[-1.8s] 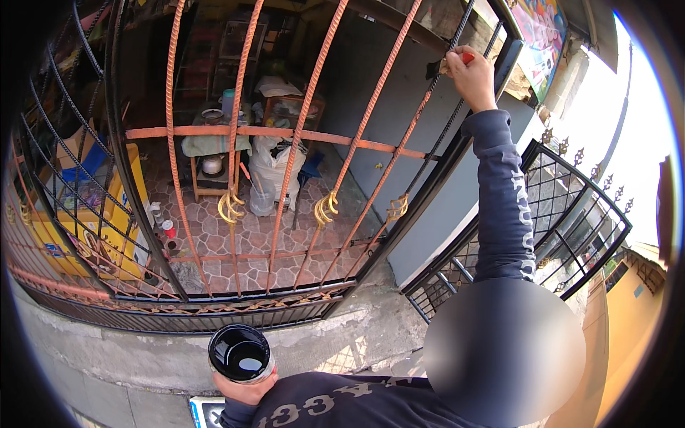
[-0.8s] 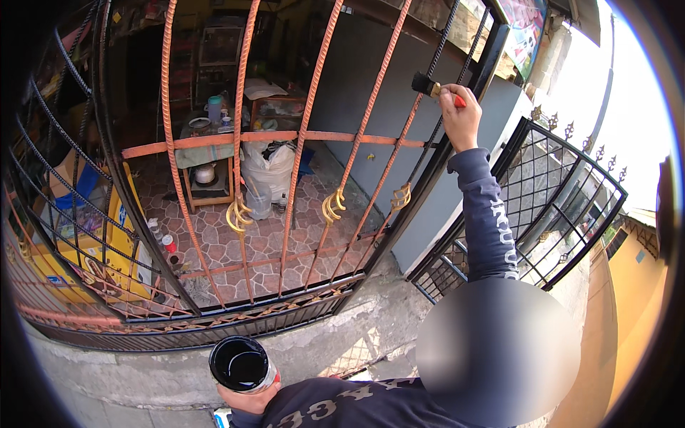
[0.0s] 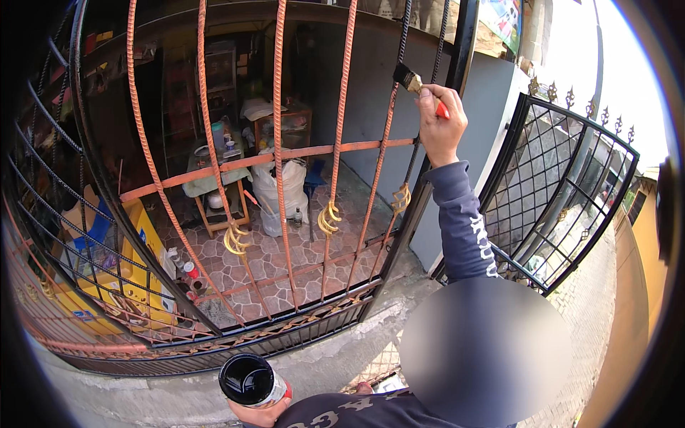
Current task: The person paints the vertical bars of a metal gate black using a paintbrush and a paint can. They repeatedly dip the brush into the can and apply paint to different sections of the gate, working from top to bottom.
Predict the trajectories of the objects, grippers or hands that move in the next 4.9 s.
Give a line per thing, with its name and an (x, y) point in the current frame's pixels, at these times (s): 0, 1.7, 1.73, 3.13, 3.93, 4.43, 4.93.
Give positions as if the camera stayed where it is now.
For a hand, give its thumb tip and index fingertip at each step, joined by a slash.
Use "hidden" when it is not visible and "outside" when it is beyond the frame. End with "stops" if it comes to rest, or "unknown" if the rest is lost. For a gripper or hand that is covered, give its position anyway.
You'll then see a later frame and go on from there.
open can of black paint: (253, 383) (283, 389) (284, 390) (324, 378) (287, 376) (269, 387) (253, 389)
paintbrush with red-tipped wooden handle: (421, 90) (406, 101) (409, 103) (410, 119) (403, 113) (400, 114) (382, 289)
left hand: (290, 399)/(245, 370) (320, 396)/(273, 378) (321, 395)/(273, 378) (362, 379)/(312, 366) (320, 390)/(283, 362) (296, 401)/(268, 377) (276, 402)/(252, 379)
right hand: (425, 90)/(427, 87) (388, 112)/(396, 102) (389, 113)/(397, 103) (400, 127)/(406, 119) (399, 123)/(403, 115) (400, 127)/(402, 120) (404, 410)/(408, 409)

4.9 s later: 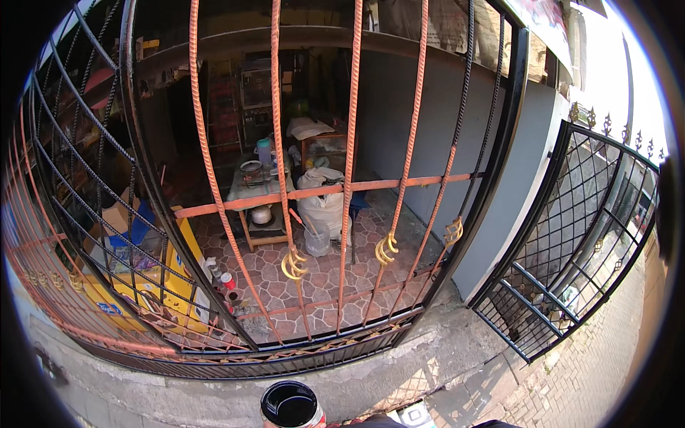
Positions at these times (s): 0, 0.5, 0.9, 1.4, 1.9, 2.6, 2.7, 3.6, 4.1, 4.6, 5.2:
open can of black paint: (291, 408) (318, 392) (284, 422) outside outside (231, 418) (230, 419) (210, 412) (286, 385) (375, 366) (351, 366)
paintbrush with red-tipped wooden handle: (429, 319) (403, 379) (393, 385) (359, 384) (355, 389) (348, 398) (356, 398) (348, 393) outside (420, 389) (402, 407)
left hand: (314, 422)/(290, 398) (348, 406)/(324, 381) outside/(265, 414) outside outside/(228, 420) outside/(213, 405) outside/(212, 406) outside/(211, 399) (302, 409)/(295, 370) (390, 397)/(386, 354) (345, 382)/(358, 351)
right hand: outside (403, 375)/(401, 377) (389, 380)/(391, 381) (356, 382)/(359, 383) (434, 401)/(438, 399) (353, 391)/(354, 392) (358, 394)/(359, 394) (348, 395)/(354, 393) outside (425, 386)/(422, 387) (404, 400)/(398, 402)

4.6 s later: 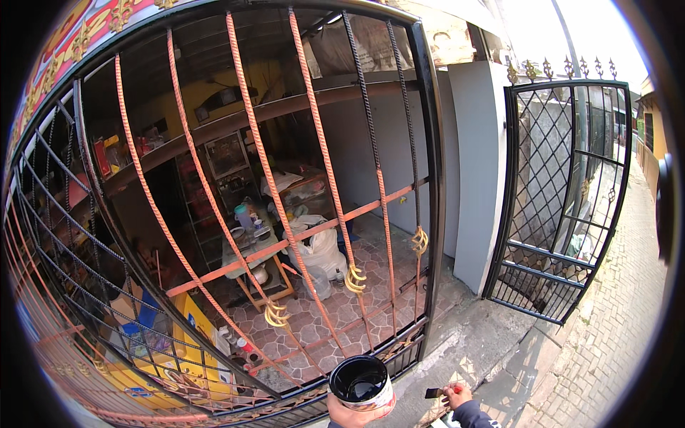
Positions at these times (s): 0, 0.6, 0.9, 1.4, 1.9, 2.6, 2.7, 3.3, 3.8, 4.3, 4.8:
open can of black paint: (361, 384) (344, 389) (347, 392) (357, 378) (396, 359) (433, 356) (433, 356) (426, 355) (423, 361) (412, 369) (401, 377)
paintbrush with red-tipped wooden handle: (443, 393) (433, 414) (426, 407) (438, 382) (465, 354) (479, 344) (475, 343) (466, 340) (466, 353) (468, 359) (502, 336)
left hand: (381, 409)/(371, 372) (341, 403)/(348, 375) (353, 422)/(343, 379) (377, 405)/(359, 366) (416, 388)/(396, 348) (445, 385)/(427, 344) (446, 384)/(427, 345) (446, 371)/(420, 339) (443, 374)/(419, 347) (431, 390)/(409, 357) (411, 407)/(395, 360)
right hand: (446, 389)/(445, 391) (432, 408)/(427, 411) (433, 400)/(427, 404) (453, 378)/(447, 380) (482, 355)/(479, 352) (494, 345)/(490, 342) (491, 342)/(487, 341) (483, 338)/(480, 337) (479, 350)/(472, 352) (484, 354)/(479, 353) (513, 339)/(509, 333)

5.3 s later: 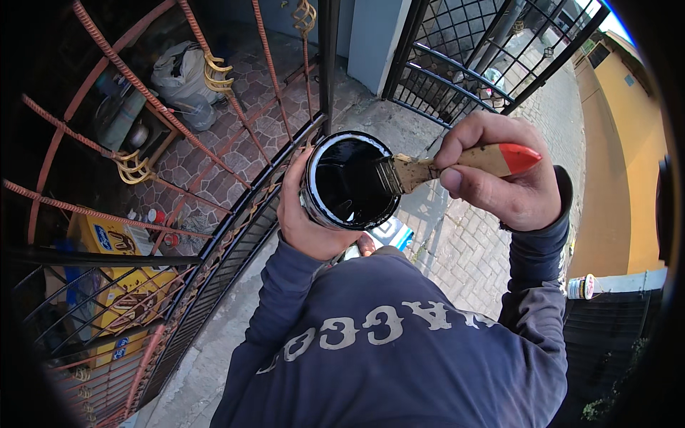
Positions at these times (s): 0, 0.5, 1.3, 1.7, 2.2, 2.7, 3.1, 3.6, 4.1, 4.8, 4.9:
open can of black paint: (350, 182) (340, 196) (299, 196) (275, 209) (269, 228) (262, 234) (258, 234) (254, 234) (254, 234) (260, 208) (262, 204)
paintbrush with red-tipped wooden handle: (444, 167) (361, 170) (333, 156) (302, 172) (271, 204) (260, 200) (256, 204) (281, 235) (275, 220) (273, 165) (285, 141)
left hand: (369, 221)/(312, 149) (363, 220)/(294, 166) (317, 224)/(252, 181) (295, 233)/(225, 197) (288, 247)/(220, 219) (277, 253)/(213, 230) (276, 253)/(210, 233) (274, 251)/(207, 232) (272, 254)/(210, 231) (281, 224)/(218, 209) (283, 221)/(220, 206)
right hand: (449, 179)/(440, 163) (362, 189)/(352, 173) (322, 181)/(320, 161) (304, 187)/(292, 172) (273, 221)/(265, 208) (263, 219)/(260, 205) (260, 223)/(257, 205) (303, 234)/(274, 245) (302, 215)/(283, 232) (276, 165)/(273, 159) (279, 136)/(281, 134)

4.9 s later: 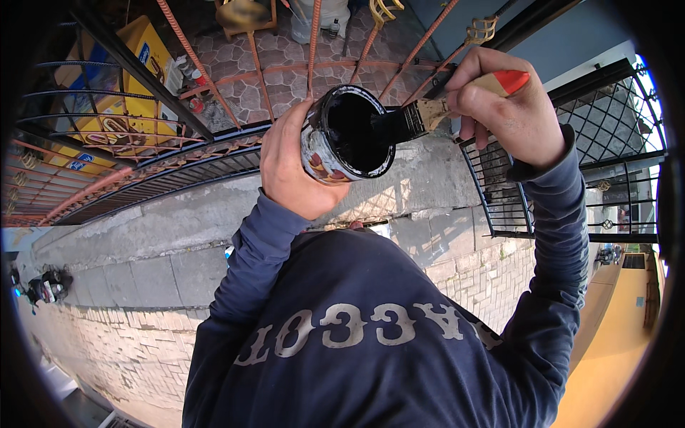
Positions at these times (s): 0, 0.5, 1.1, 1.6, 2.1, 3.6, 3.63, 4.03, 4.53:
open can of black paint: (348, 135) (387, 128) (389, 117) (388, 126) (398, 127) (388, 133) (387, 132) (354, 124) (332, 170)
paintbrush with red-tipped wooden handle: (447, 105) (494, 119) (499, 105) (494, 103) (498, 95) (492, 125) (484, 125) (494, 76) outside
left hand: (348, 166)/(310, 101) (382, 159)/(354, 90) (385, 149)/(358, 80) (381, 154)/(359, 90) (389, 154)/(372, 89) (389, 165)/(358, 102) (387, 165)/(357, 101) (378, 163)/(323, 103) (368, 205)/(303, 150)
right hand: (450, 97)/(448, 96) (502, 130)/(496, 113) (506, 113)/(499, 102) (490, 106)/(493, 101) (483, 93)/(493, 95) (498, 133)/(493, 124) (488, 128)/(483, 121) (511, 84)/(501, 77) outside

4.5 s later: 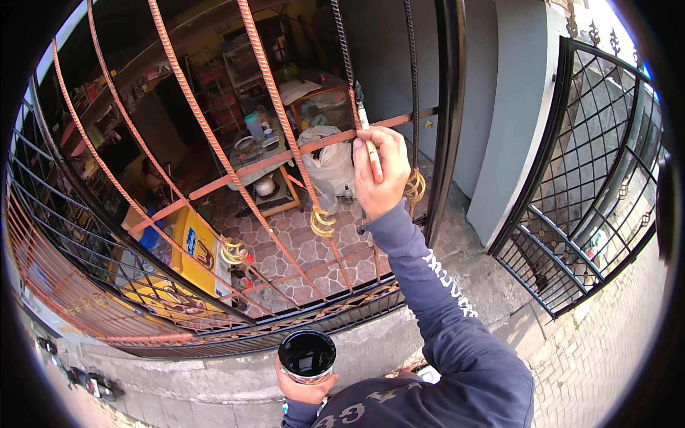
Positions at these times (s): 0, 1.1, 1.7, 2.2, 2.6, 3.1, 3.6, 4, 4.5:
open can of black paint: (307, 357) (292, 361) (295, 362) (301, 363) (306, 364) (314, 363) (306, 360) stops
paintbrush with red-tipped wooden handle: (367, 133) (366, 156) (361, 164) (373, 169) (375, 167) (357, 130) (355, 135) (377, 115) (379, 119)
left hand: (337, 376)/(288, 347) (326, 377)/(279, 352) (331, 380)/(284, 351) (336, 382)/(290, 354) (340, 383)/(299, 354) (342, 384)/(303, 354) (338, 382)/(298, 350) stops
right hand: (365, 141)/(369, 131) (351, 169)/(358, 158) (357, 176)/(362, 167) (371, 178)/(374, 170) (376, 179)/(379, 172) (360, 144)/(362, 136) (353, 140)/(358, 130) (372, 123)/(378, 113) (372, 131)/(379, 122)

